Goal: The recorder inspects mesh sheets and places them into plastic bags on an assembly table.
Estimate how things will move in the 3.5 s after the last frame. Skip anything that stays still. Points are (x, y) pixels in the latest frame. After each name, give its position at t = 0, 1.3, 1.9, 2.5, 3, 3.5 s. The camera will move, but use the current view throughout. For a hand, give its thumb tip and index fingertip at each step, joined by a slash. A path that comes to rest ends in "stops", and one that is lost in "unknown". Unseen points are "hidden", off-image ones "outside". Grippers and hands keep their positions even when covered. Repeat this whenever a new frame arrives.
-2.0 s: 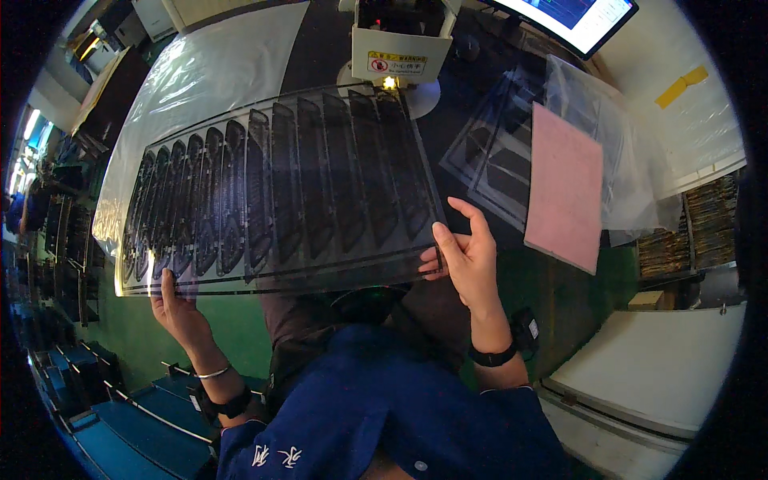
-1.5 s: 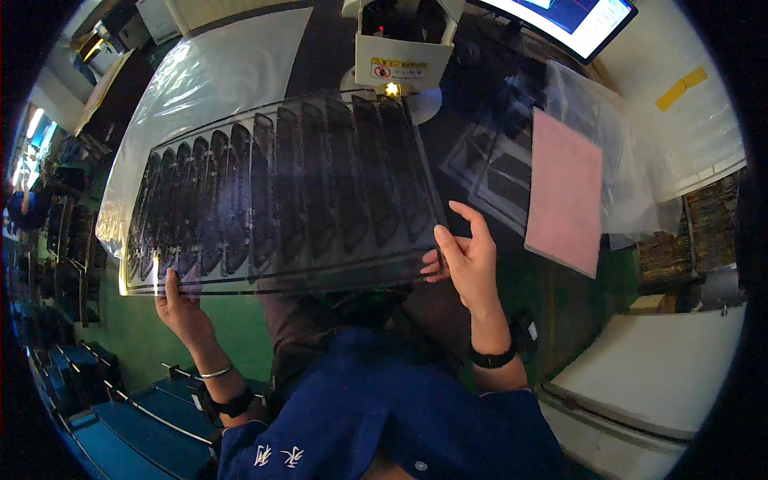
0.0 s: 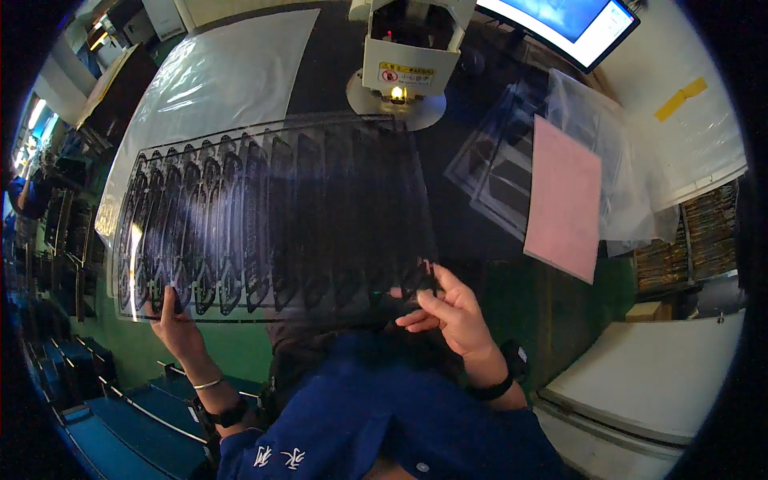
black-patterned transparent sheets: (271, 218) (280, 195) (283, 192) (252, 257) (403, 241) (477, 248)
left hand: (167, 291)/(151, 283) (176, 264)/(162, 256) (178, 259)/(163, 250) (174, 302)/(170, 296) (233, 313)/(228, 309) (282, 283)/(266, 272)
right hand: (424, 291)/(415, 264) (446, 246)/(445, 217) (447, 244)/(447, 215) (426, 299)/(411, 257) (574, 292)/(579, 266) (607, 329)/(610, 311)

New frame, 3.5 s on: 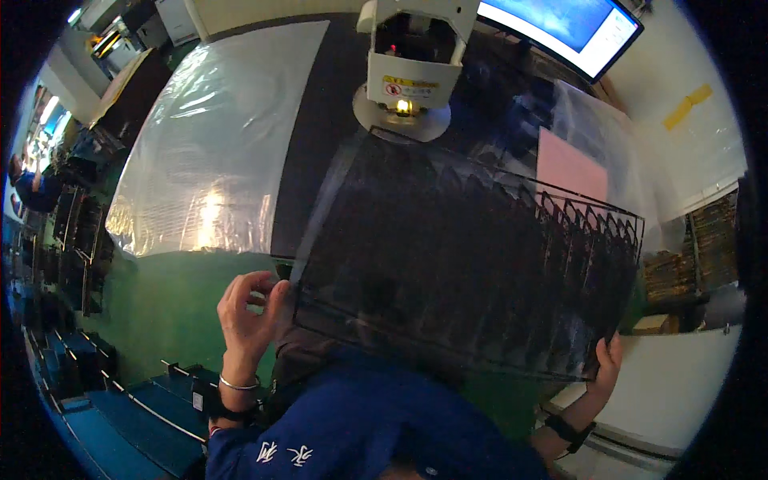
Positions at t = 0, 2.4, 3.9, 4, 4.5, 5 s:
black-patterned transparent sheets: (474, 258) (483, 241) (485, 251) (484, 250) (485, 239) (483, 239)
right hand: (603, 339)/(606, 321) (600, 325)/(604, 307) (603, 352)/(610, 332) (599, 357)/(607, 335) (597, 351)/(608, 330) (598, 347)/(607, 324)

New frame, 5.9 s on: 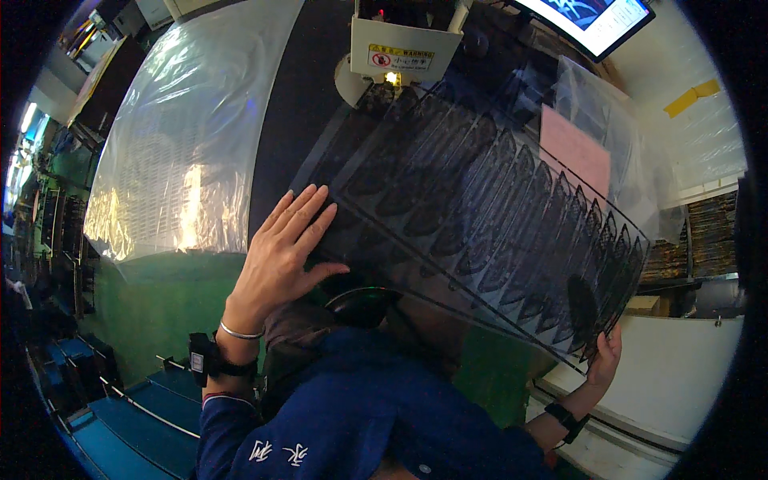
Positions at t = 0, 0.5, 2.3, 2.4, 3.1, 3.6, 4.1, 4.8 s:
black-patterned transparent sheets: (486, 221) (483, 218) (595, 202) (578, 206) (601, 206) (642, 284) (657, 335) (673, 263)
pink sheet: (574, 168) (574, 168) (574, 168) (582, 215) (603, 220) (644, 322) (662, 337) (688, 266)
left hand: (338, 269)/(338, 205) (335, 271)/(336, 218) (513, 254)/(533, 236) (516, 259)/(534, 246) (503, 262)/(519, 233) (493, 203)/(504, 172) (572, 132)/(572, 119) (699, 240)/(700, 239)
right hand: (601, 334)/(609, 309) (603, 333)/(611, 309) (581, 321)/(582, 308) (571, 314)/(570, 299) (591, 316)/(594, 303) (623, 398)/(620, 392) (625, 391)/(625, 386) (674, 305)/(672, 300)

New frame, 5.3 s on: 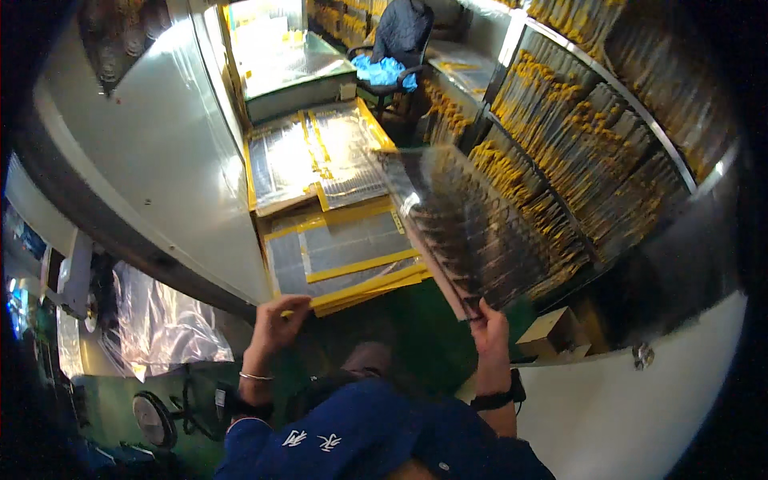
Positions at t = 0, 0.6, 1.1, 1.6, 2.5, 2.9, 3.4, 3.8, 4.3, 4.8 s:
black-patterned transparent sheets: (462, 222) (451, 106) (367, 84) (349, 69) (298, 69) (298, 69) (298, 69) hidden hidden hidden
pink sheet: (442, 252) (440, 117) (372, 88) (358, 71) (310, 70) hidden hidden hidden hidden hidden
left hand: (304, 307)/(306, 302) (314, 223)/(310, 220) (358, 245)/(355, 248) (399, 230)/(391, 237) (458, 210)/(453, 217) (535, 306)/(534, 311) (535, 370)/(531, 375) outside outside unknown
right hand: (485, 298)/(482, 293) (480, 135)/(479, 139) (404, 95)/(400, 94) (380, 73)/(376, 73) (383, 190)/(382, 193) (398, 235)/(392, 238) (409, 306)/(400, 309) (309, 355)/(302, 356) (207, 392)/(203, 388) (150, 378)/(149, 375)

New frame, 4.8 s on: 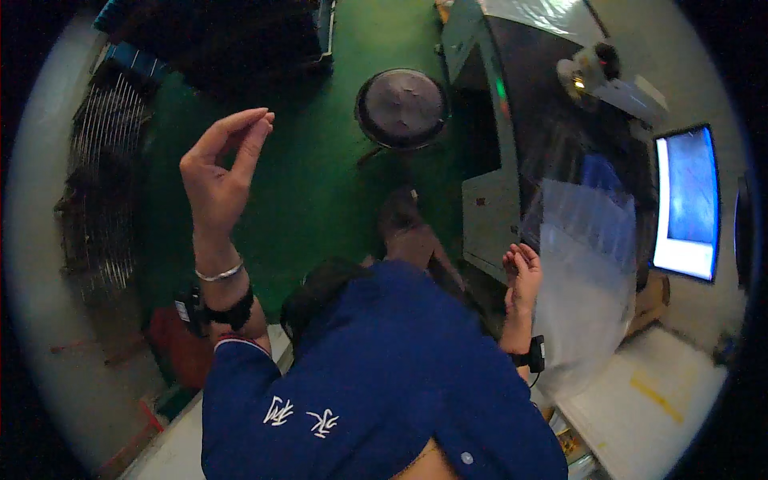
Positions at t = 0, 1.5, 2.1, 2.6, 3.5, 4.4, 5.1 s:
large clear plastic bag: (540, 14) (540, 14) outside outside (520, 1) stops
clear film with fine printed rows: hidden hidden hidden hidden (512, 1) outside outside
left hand: (254, 124)/(255, 108) outside outside outside outside outside outside
right hand: (518, 250)/(520, 242) (532, 105)/(534, 103) (504, 29)/(504, 27) (510, 46)/(522, 37) (507, 43)/(520, 35) outside outside

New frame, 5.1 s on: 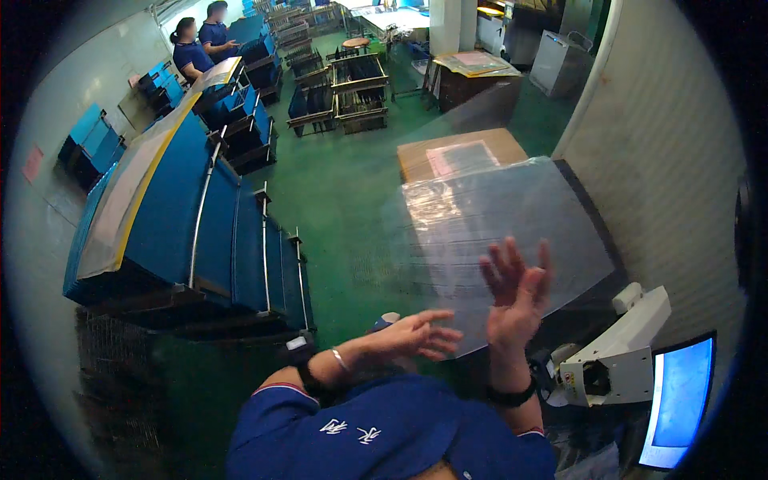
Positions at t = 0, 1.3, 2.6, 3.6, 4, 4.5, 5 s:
clear film with fine printed rows: (450, 240) (474, 303) (473, 320) (495, 344) (500, 345) (501, 343) (495, 335)
left hand: (431, 327)/(456, 323) (391, 253)/(394, 233) (413, 275)/(423, 257) (428, 280)/(424, 257) (442, 282)/(441, 259) (443, 282)/(442, 259) (438, 279)/(435, 256)
right hand: (537, 274)/(540, 242) (485, 417)/(489, 406) (531, 422)/(540, 413) (481, 438)/(487, 435) (492, 437)/(497, 433) (495, 435)/(500, 432) (497, 431)/(501, 427)

